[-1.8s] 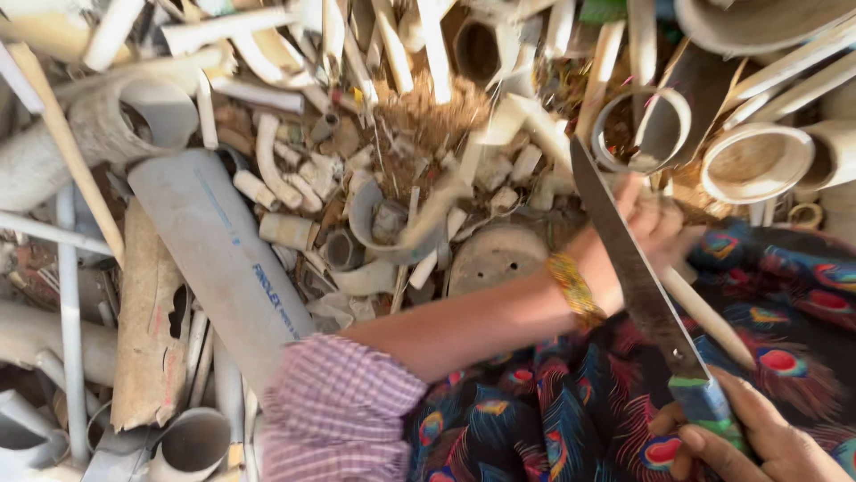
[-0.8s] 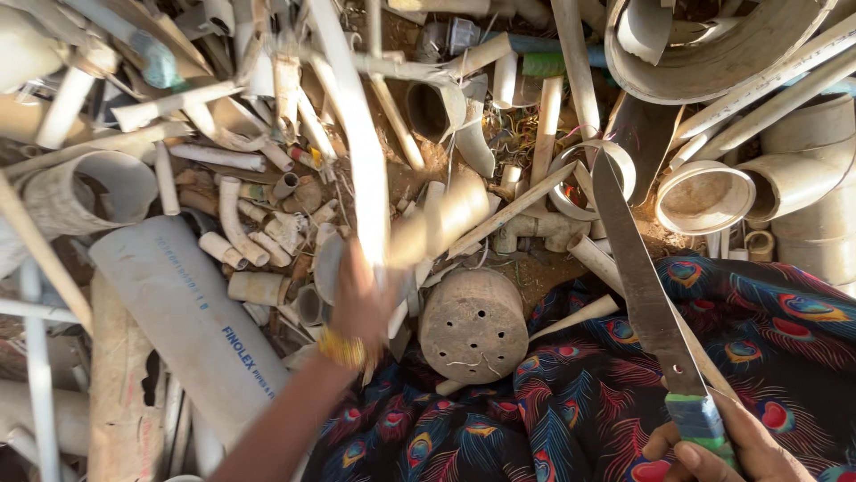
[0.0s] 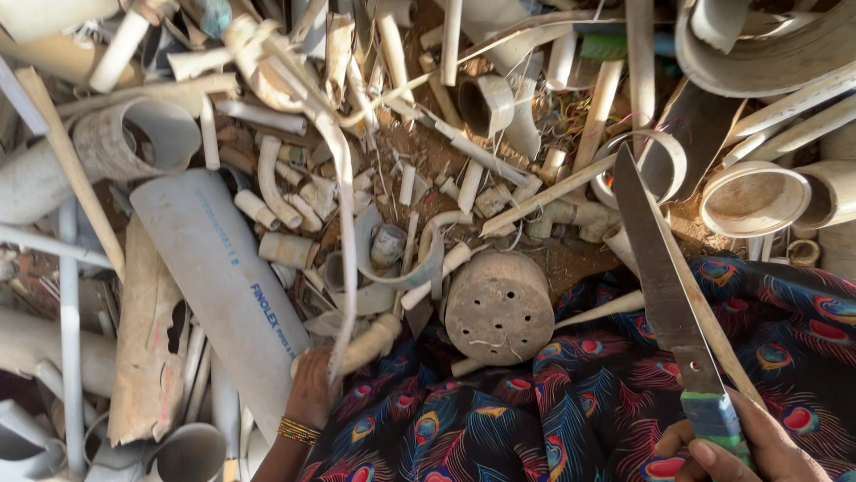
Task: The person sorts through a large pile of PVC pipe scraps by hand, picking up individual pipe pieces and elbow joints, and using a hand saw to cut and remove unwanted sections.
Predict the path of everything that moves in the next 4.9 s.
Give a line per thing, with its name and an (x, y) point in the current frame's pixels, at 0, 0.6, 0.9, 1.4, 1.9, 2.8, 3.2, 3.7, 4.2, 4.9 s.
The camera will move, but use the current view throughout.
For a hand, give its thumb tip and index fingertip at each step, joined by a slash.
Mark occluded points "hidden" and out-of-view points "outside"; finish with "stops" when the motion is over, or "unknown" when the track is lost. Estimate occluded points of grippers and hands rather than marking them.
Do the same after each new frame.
large knife with green and blue taped handle: (671, 308) outside outside outside outside outside outside outside (786, 379) (803, 385)
curved grey broken pipe collar: (397, 257) (397, 257) (397, 257) (397, 257) (397, 257) (397, 257) (397, 257) (397, 257) (397, 257) (413, 225)
straight cream pipe: (562, 324) (562, 324) (548, 303) (537, 276) (409, 124) stops
long thin tan pipe: (693, 297) (693, 297) (693, 297) (693, 297) (662, 249) (559, 129) (559, 129) (559, 129) (559, 129) hidden
stained tan pipe with elbow joint: (366, 344) (406, 341) (406, 341) (406, 341) (406, 341) (406, 341) (406, 341) (405, 327) (377, 292) (617, 146)
long white pipe strip: (344, 201) (407, 179) (497, 165) stops
short thick white pipe with fitting: (621, 248) (621, 248) (621, 248) (621, 248) (621, 248) (646, 250) (653, 252) (571, 191) stops
left hand: (344, 374)/(330, 351) (514, 292)/(515, 286) (604, 298)/(589, 280) (561, 279)/(561, 249) (679, 298)/(671, 289) (655, 254)/(670, 232) (658, 255)/(660, 246) (422, 285)/(401, 268) (452, 300)/(451, 281) (471, 254)/(458, 234)
right hand: (702, 438)/(698, 386) outside outside outside outside outside outside outside outside/(774, 451) outside/(774, 459)

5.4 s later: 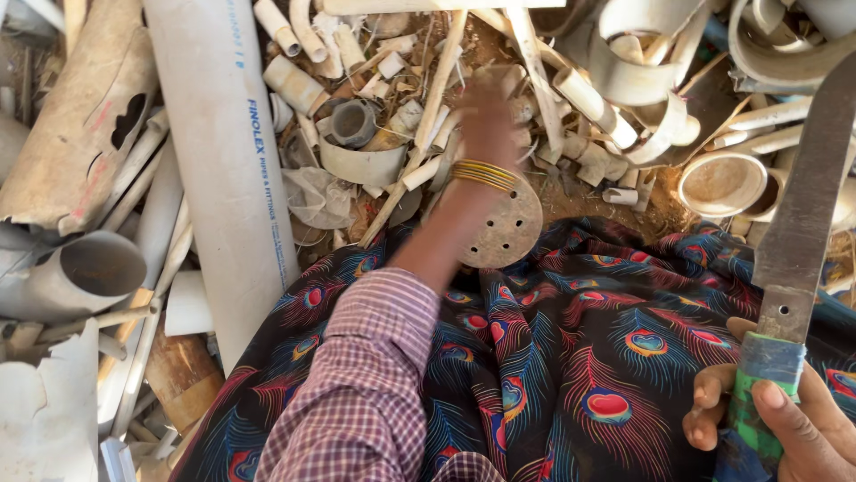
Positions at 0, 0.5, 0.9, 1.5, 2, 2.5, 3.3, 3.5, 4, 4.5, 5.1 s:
large knife with green and blue taped handle: (792, 268) (785, 272) (770, 275) (747, 273) (747, 277) (746, 275) (742, 285) (742, 281) (738, 279) (731, 281) (730, 287)
curved grey broken pipe collar: (642, 51) (642, 51) (642, 51) (642, 51) outside (649, 42) stops
thin cream pipe: (441, 78) (441, 78) (441, 78) (419, 23) hidden hidden (409, 18) stops
dirty narrow pipe with pointed end: (389, 205) (391, 189) (393, 174) (397, 147) (461, 43) (606, 128) stops
rust-stained pipe with white end: hidden hidden hidden hidden hidden (539, 10) (521, 67) stops
small curved white pipe: hidden (460, 114) (460, 114) (460, 114) (460, 114) (460, 114) (460, 114) (460, 114) (451, 117) (626, 72) hidden
short white pipe: (446, 157) (446, 157) (446, 157) (446, 157) (446, 157) (446, 157) (446, 157) (446, 157) (460, 156) (609, 76) hidden
left hand: (514, 109)/(498, 79) (430, 154)/(394, 99) (407, 138)/(367, 96) (394, 99)/(356, 71) outside outside (416, 179)/(433, 137) (426, 187)/(432, 141) (424, 184)/(433, 152) (555, 97)/(593, 37) (414, 198)/(390, 178)
right hand: (763, 380)/(740, 332) (760, 383)/(738, 333) (747, 384)/(721, 336) (736, 380)/(709, 336) (733, 384)/(709, 339) (737, 381)/(711, 339) (734, 379)/(703, 338) (736, 378)/(707, 335) (732, 376)/(699, 329) (725, 381)/(693, 334) (726, 391)/(697, 340)

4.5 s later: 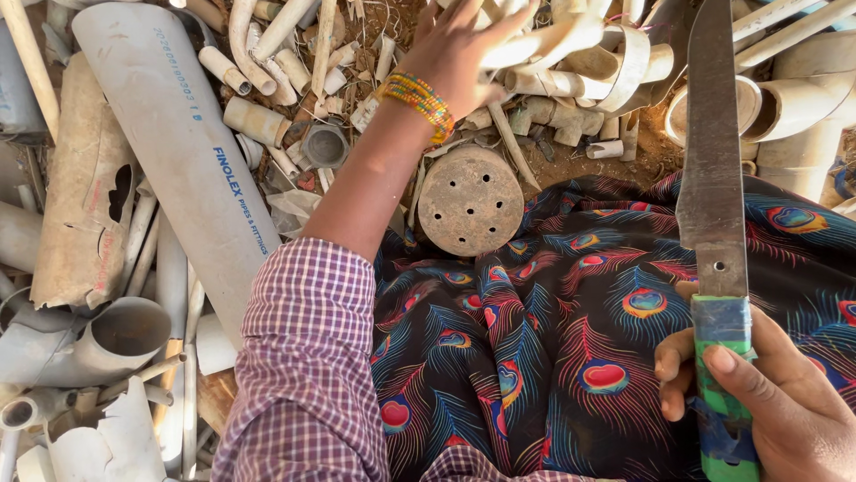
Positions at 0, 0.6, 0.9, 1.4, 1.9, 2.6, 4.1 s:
flat dark grey plastic shard: hidden hidden (407, 214) (286, 159) stops
small cream pipe stub with fitting: hidden hidden hidden (390, 195) (413, 56) hidden hidden
small cream pipe fitting: hidden (398, 160) (398, 160) (398, 160) (398, 160) (406, 145) hidden
left hand: (499, 78)/(517, 6) (412, 202)/(387, 188) (402, 196)/(394, 198) (387, 186)/(359, 169) (426, 89)/(424, 73) (406, 168)/(397, 163) (390, 181)/(382, 174)
right hand: (719, 343)/(690, 294) (727, 353)/(699, 299) (725, 352)/(702, 298) (728, 358)/(704, 298) (725, 360)/(697, 305) (723, 355)/(697, 298) (727, 342)/(705, 289)

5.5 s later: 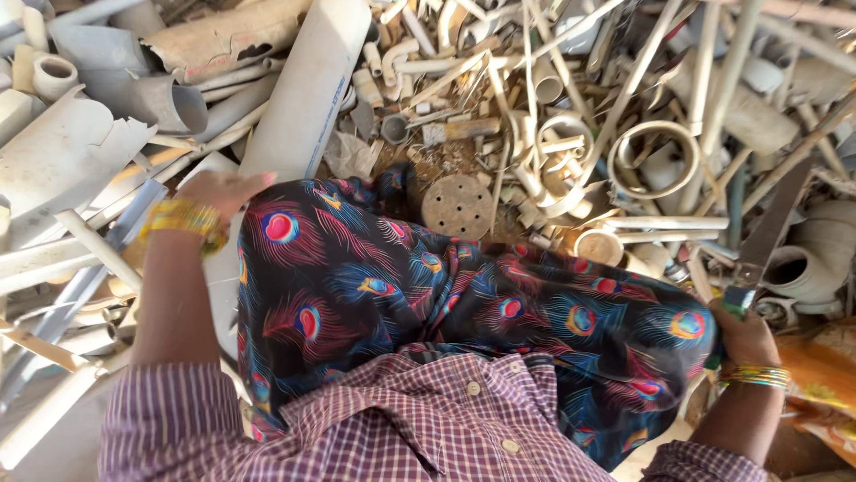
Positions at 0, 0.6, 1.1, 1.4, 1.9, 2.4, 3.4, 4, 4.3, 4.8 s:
large knife with green and blue taped handle: (760, 252) (733, 299) (797, 275) outside (679, 261) (726, 169) (760, 51) (669, 93) (561, 189) (568, 121)
curved grey broken pipe collar: (562, 137) (562, 137) (562, 137) (562, 137) (562, 137) (562, 137) (657, 112) (558, 146) (551, 138) (551, 117)
left hand: (271, 179)/(245, 209) (240, 141)/(222, 140) (282, 172)/(279, 174) (299, 167)/(291, 167) (378, 149)/(371, 137) (492, 208)/(480, 187) (494, 157)/(481, 152) (504, 136)/(513, 150) (497, 125)/(530, 164) (491, 116)/(531, 152)
right hand: (707, 313)/(714, 305) (718, 343)/(742, 325) (772, 332)/(780, 331) (845, 360)/outside (674, 319)/(666, 314) (691, 200)/(715, 200) (667, 127)/(676, 125) (601, 192)/(617, 187) (563, 216)/(571, 201) (584, 191)/(597, 179)

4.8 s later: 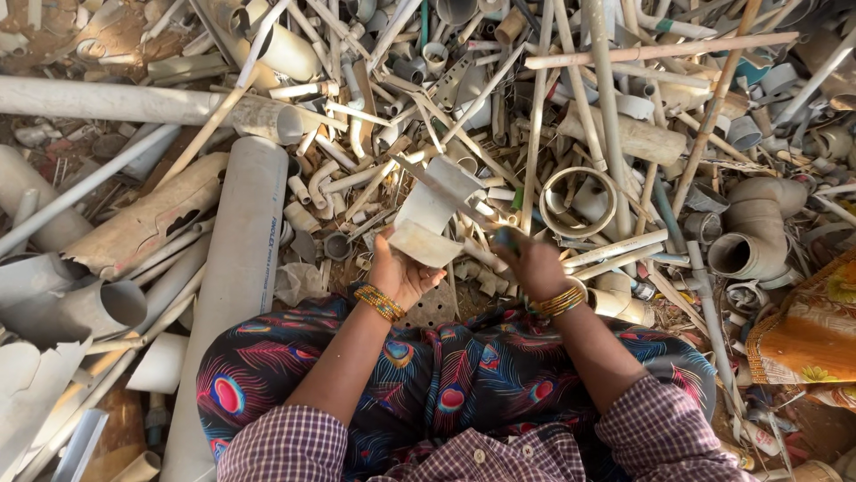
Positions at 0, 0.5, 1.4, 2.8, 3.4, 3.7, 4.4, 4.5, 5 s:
large knife with green and blue taped handle: (457, 204) (472, 201) (509, 208) (526, 196) (504, 204) (503, 190) (467, 247) (446, 270) (420, 257)
curved grey broken pipe collar: (432, 212) (420, 213) (412, 204) (421, 212) (437, 252) (443, 240) (419, 229) (414, 227) (407, 230)
left hand: (386, 225)/(435, 241) (364, 232)/(423, 236) (354, 227)/(417, 231) (406, 227)/(413, 240) (426, 244)/(417, 230) (435, 256)/(432, 238) (414, 245)/(405, 223) stops
right hand: (495, 256)/(503, 241) (505, 247)/(515, 228) (517, 259)/(524, 239) (491, 266)/(498, 235) (478, 275)/(481, 272) (488, 260)/(492, 247) (468, 281)/(477, 259) (458, 291)/(466, 264) (450, 300)/(458, 268)

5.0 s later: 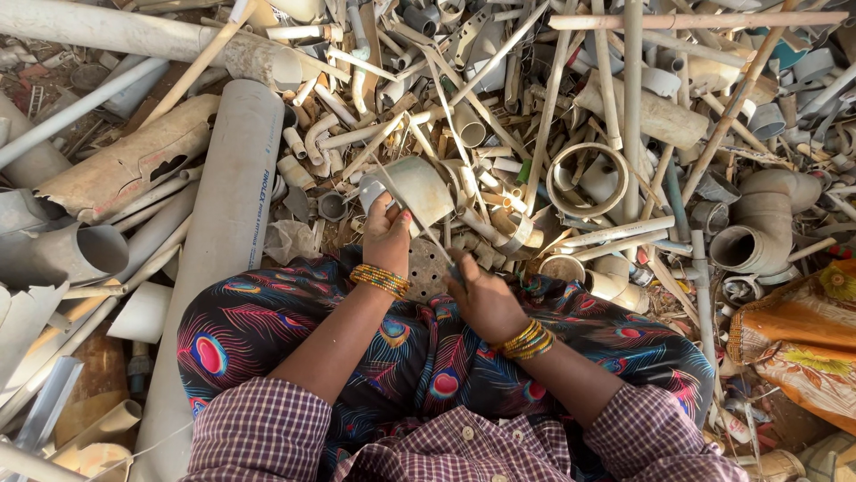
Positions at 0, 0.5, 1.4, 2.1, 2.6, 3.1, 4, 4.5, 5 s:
large knife with green and blue taped handle: (421, 225) (414, 220) (468, 204) (569, 184) (442, 222) (425, 218) (472, 207) (480, 215) (423, 204)
curved grey broken pipe collar: (408, 195) (414, 194) (413, 196) (488, 214) (438, 199) (432, 196) (463, 207) (453, 198) (441, 192)
left hand: (409, 212)/(401, 189) (404, 214)/(398, 191) (418, 220)/(415, 195) (470, 252)/(460, 225) (436, 233)/(434, 199) (436, 233)/(434, 206) (449, 243)/(452, 226) (445, 241)/(443, 224) (432, 237)/(439, 214)
right hand: (450, 273)/(461, 240) (448, 280)/(457, 243) (457, 263)/(468, 232) (509, 231)/(518, 230) (464, 268)/(471, 244) (453, 270)/(460, 233) (482, 253)/(502, 214) (481, 254)/(482, 235) (478, 281)/(470, 251)

